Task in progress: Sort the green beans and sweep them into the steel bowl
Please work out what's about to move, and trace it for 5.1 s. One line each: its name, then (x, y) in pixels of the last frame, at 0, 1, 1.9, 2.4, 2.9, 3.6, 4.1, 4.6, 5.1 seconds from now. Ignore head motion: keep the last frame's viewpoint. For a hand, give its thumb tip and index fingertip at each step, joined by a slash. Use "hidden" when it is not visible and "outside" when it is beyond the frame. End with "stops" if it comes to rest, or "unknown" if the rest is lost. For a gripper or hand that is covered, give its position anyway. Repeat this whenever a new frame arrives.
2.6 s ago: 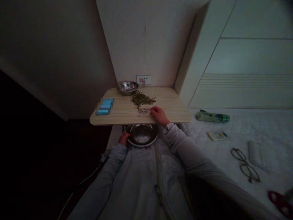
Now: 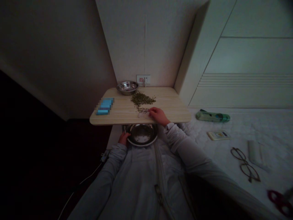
clear plastic scraper: (144, 114) (144, 114) (143, 116) (143, 117) (142, 117) (140, 115) (145, 116) (153, 112) (155, 107)
right hand: (150, 112)/(148, 112) (150, 112)/(147, 112) (149, 114)/(146, 114) (149, 115)/(146, 115) (148, 115)/(146, 116) (145, 115)/(147, 116) (150, 115)/(152, 118) (157, 113)/(159, 115) (159, 107)/(161, 107)

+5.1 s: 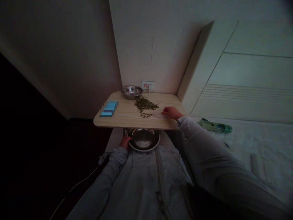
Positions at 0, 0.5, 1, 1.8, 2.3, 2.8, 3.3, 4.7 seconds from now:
clear plastic scraper: (157, 113) (158, 108) (158, 109) (158, 110) (156, 111) (154, 114) (155, 115) (154, 120)
right hand: (162, 113)/(164, 114) (162, 108)/(163, 107) (162, 109)/(161, 109) (163, 111)/(162, 110) (162, 112)/(160, 110) (160, 114)/(158, 113) (161, 114)/(159, 114) (160, 120)/(158, 119)

